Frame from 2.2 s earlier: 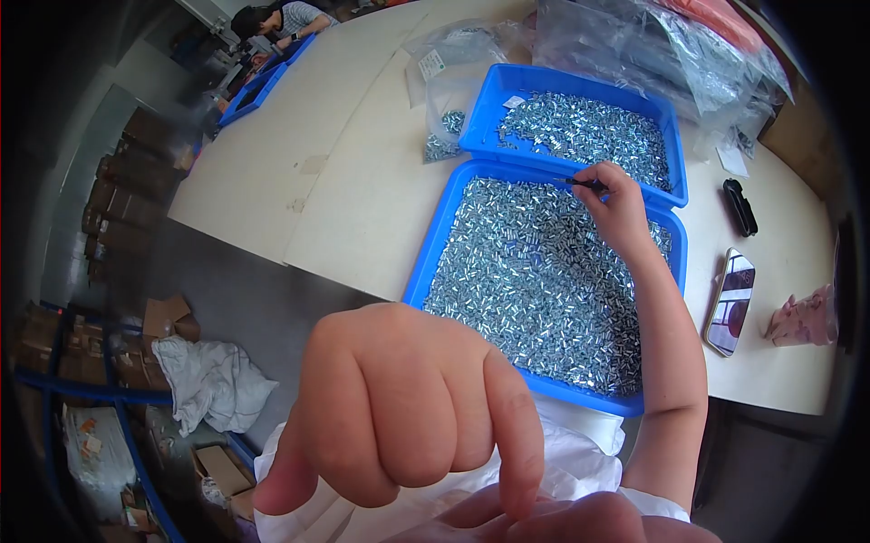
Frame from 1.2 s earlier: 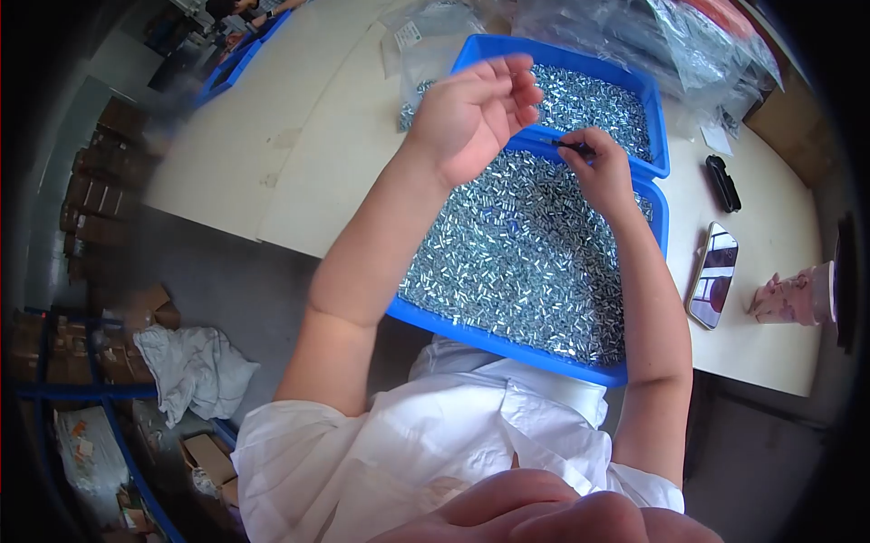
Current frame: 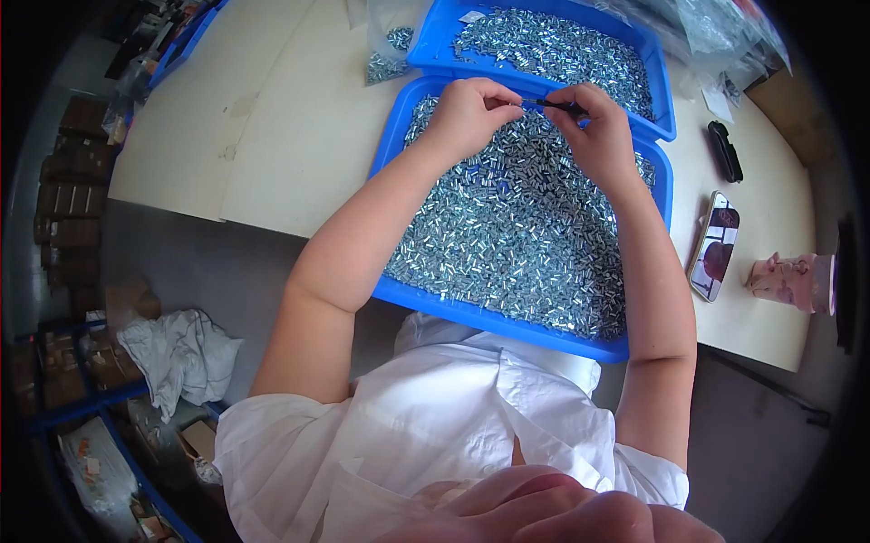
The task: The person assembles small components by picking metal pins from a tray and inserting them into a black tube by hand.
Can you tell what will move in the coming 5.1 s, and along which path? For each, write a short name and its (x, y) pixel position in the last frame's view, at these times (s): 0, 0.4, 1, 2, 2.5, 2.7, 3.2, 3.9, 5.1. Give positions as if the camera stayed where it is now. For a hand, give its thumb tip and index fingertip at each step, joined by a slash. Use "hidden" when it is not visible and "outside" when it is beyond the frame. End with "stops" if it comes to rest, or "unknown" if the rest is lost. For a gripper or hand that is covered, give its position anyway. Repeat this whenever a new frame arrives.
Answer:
thin black tube: (560, 106) (543, 121) (538, 129) (546, 126) (533, 125) (539, 127) (542, 110) (543, 112) (555, 118)
small silver metal pin: (527, 102) (520, 119) (517, 127) (523, 122) (523, 123) (526, 127) (526, 105) (537, 111) (534, 117)
left hand: (522, 114)/(517, 104) (519, 125)/(502, 118) (513, 128)/(501, 123) (520, 128)/(507, 121) (519, 130)/(507, 121) (521, 131)/(509, 120) (530, 111)/(525, 107) (531, 113)/(527, 112) (529, 115)/(518, 117)
right hand: (550, 111)/(553, 98) (545, 123)/(545, 119) (533, 132)/(543, 126) (539, 123)/(545, 119) (537, 129)/(541, 123) (538, 130)/(544, 126) (550, 111)/(554, 112) (547, 113)/(554, 119) (550, 131)/(552, 120)

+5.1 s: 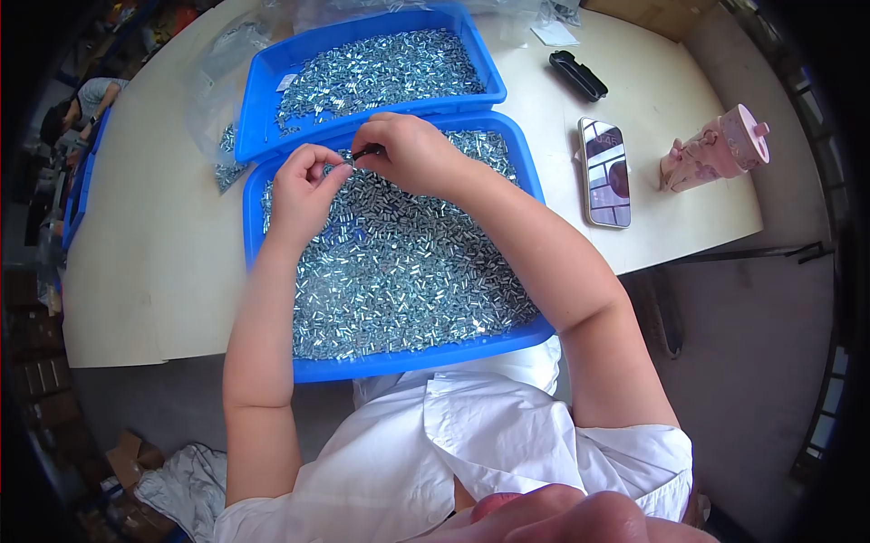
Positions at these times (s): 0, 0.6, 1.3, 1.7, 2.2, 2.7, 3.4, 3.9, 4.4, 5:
thin black tube: (366, 151) (369, 146) (368, 147) (359, 150) (346, 133) (343, 141) (351, 132) (356, 140) stops
small silver metal pin: (348, 160) (347, 154) (347, 155) (346, 153) (327, 148) (323, 155) (329, 145) (341, 153) stops
left hand: (343, 161)/(337, 167) (345, 163)/(339, 166) (345, 166)/(339, 168) (330, 150)/(337, 175) (334, 158)/(331, 149) (341, 163)/(340, 156) (331, 158)/(328, 150) (339, 168)/(335, 157) stops
right hand: (366, 165)/(363, 154) (367, 159)/(367, 147) (368, 158)/(365, 147) (372, 148)/(368, 149) (355, 124)/(355, 118) (356, 139)/(356, 129) (360, 130)/(362, 121) (359, 124)/(375, 132) (352, 127)/(366, 148) (357, 137)/(371, 148)

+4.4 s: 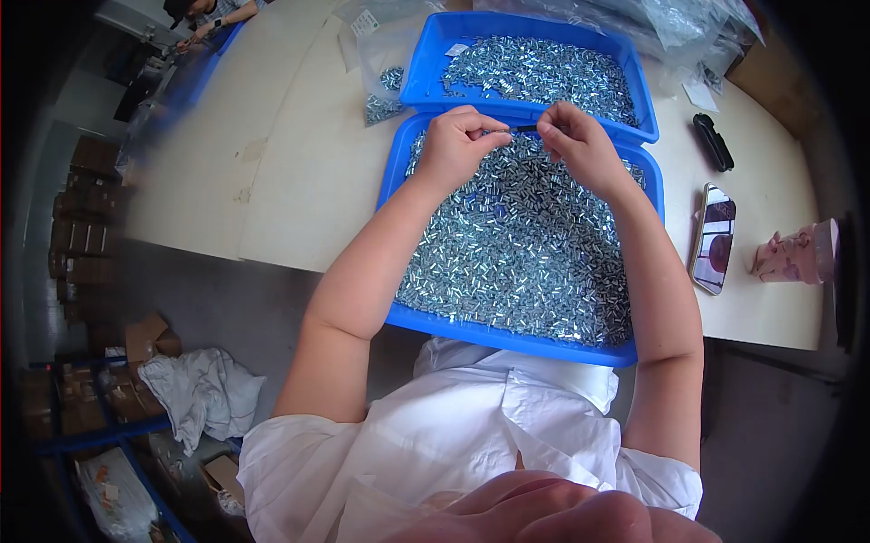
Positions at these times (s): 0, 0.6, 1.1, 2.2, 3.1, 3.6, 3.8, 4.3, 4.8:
thin black tube: (530, 128) (530, 129) (548, 112) (533, 128) (524, 135) (534, 124) (539, 124) (541, 124) (532, 128)
small silver metal pin: (513, 130) (514, 130) (521, 112) (505, 130) stops
left hand: (507, 141)/(505, 130) (509, 141)/(505, 131) (485, 118)/(494, 113) (501, 137)/(498, 128) (503, 145)/(500, 138) (504, 139)/(500, 131) stops
right hand: (539, 114)/(542, 136) (537, 124)/(543, 139) (547, 116)/(550, 115) (531, 136)/(536, 127) (528, 137)/(541, 136) (535, 125)/(543, 124) (537, 127)/(542, 120) (537, 130)/(543, 119) (536, 123)/(541, 132)

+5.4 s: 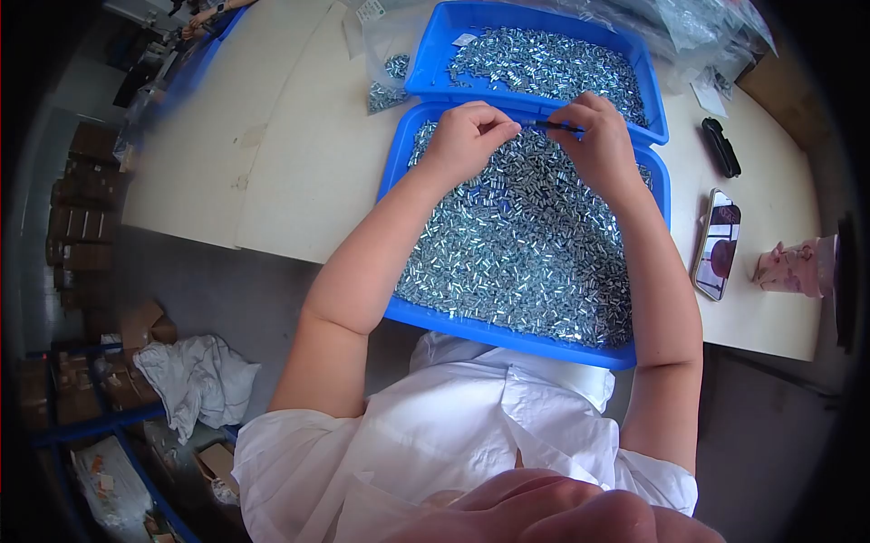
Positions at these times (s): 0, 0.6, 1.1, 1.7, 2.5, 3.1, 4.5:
left hand: (513, 136)/(509, 130) (515, 124)/(515, 115) (511, 117)/(513, 112) (515, 126)/(514, 117) (515, 126)/(514, 116) (514, 127)/(513, 116) (520, 126)/(515, 123)
right hand: (555, 125)/(556, 117) (551, 114)/(550, 105) (549, 119)/(549, 107) (545, 109)/(550, 127) (561, 94)/(550, 122) (547, 109)/(546, 122) (548, 111)/(550, 138)

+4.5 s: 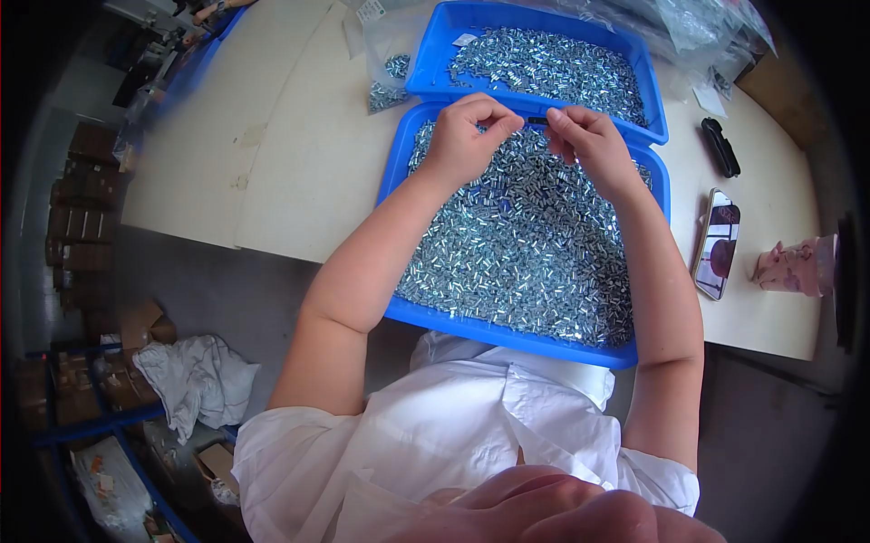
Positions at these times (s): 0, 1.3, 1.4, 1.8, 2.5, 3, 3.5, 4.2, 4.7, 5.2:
thin black tube: (540, 121) (573, 89) (600, 80) (645, 87) (660, 92) (610, 83) (546, 109) (543, 126) (543, 130) (537, 123)
small silver metal pin: (525, 121) (512, 108) (514, 106) hidden hidden hidden hidden hidden hidden hidden
small silver metal pin: hidden hidden hidden hidden hidden hidden (514, 109) (525, 126) (531, 129) (525, 121)
left hand: (520, 125)/(515, 123) (511, 110)/(509, 116) (515, 114)/(512, 113) (557, 77)/(539, 51) (627, 86)/(619, 86) (529, 52)/(542, 56) (500, 95)/(508, 106) (522, 123)/(519, 132) (528, 138)/(523, 133) (523, 130)/(519, 120)
right hand: (548, 110)/(550, 138) (574, 94)/(575, 92) (603, 84)/(603, 80) (643, 86)/(645, 85) (655, 88)/(657, 86) (610, 90)/(610, 85) (550, 117)/(552, 111) (547, 127)/(551, 125) (548, 122)/(551, 137) (545, 118)/(545, 142)

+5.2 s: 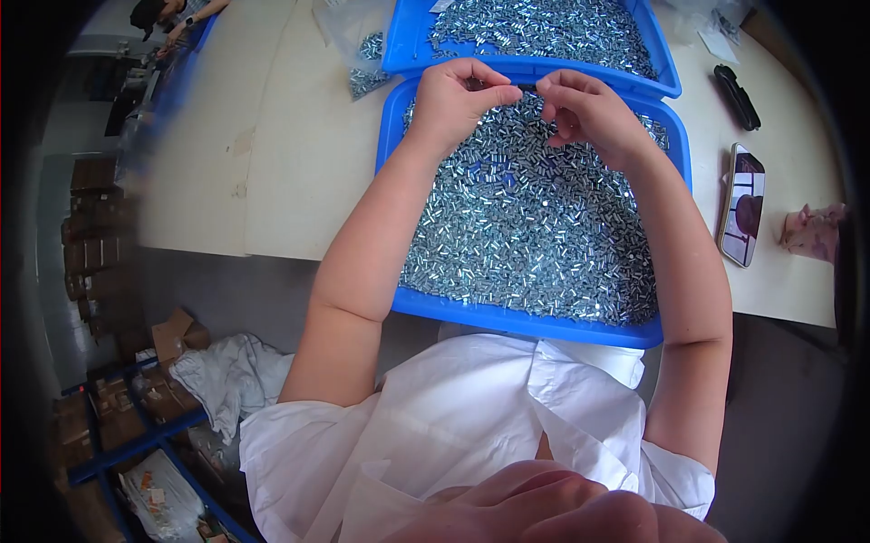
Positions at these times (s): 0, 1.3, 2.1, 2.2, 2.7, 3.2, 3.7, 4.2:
thin black tube: (530, 87) (531, 86) (528, 83) (529, 84) (537, 86) (537, 93) (559, 92) (558, 92)
left hand: (516, 97)/(509, 86) (504, 64)/(513, 85) (509, 79)/(507, 83) (510, 83)/(507, 81) (516, 87)/(512, 84) (522, 95)/(515, 93) (521, 89)/(515, 97) (520, 98)/(511, 95)
right hand: (538, 81)/(543, 107) (541, 74)/(549, 114) (542, 64)/(545, 104) (545, 63)/(546, 97) (537, 85)/(540, 101) (535, 97)/(537, 98) (542, 99)/(539, 86) (541, 100)/(539, 87)

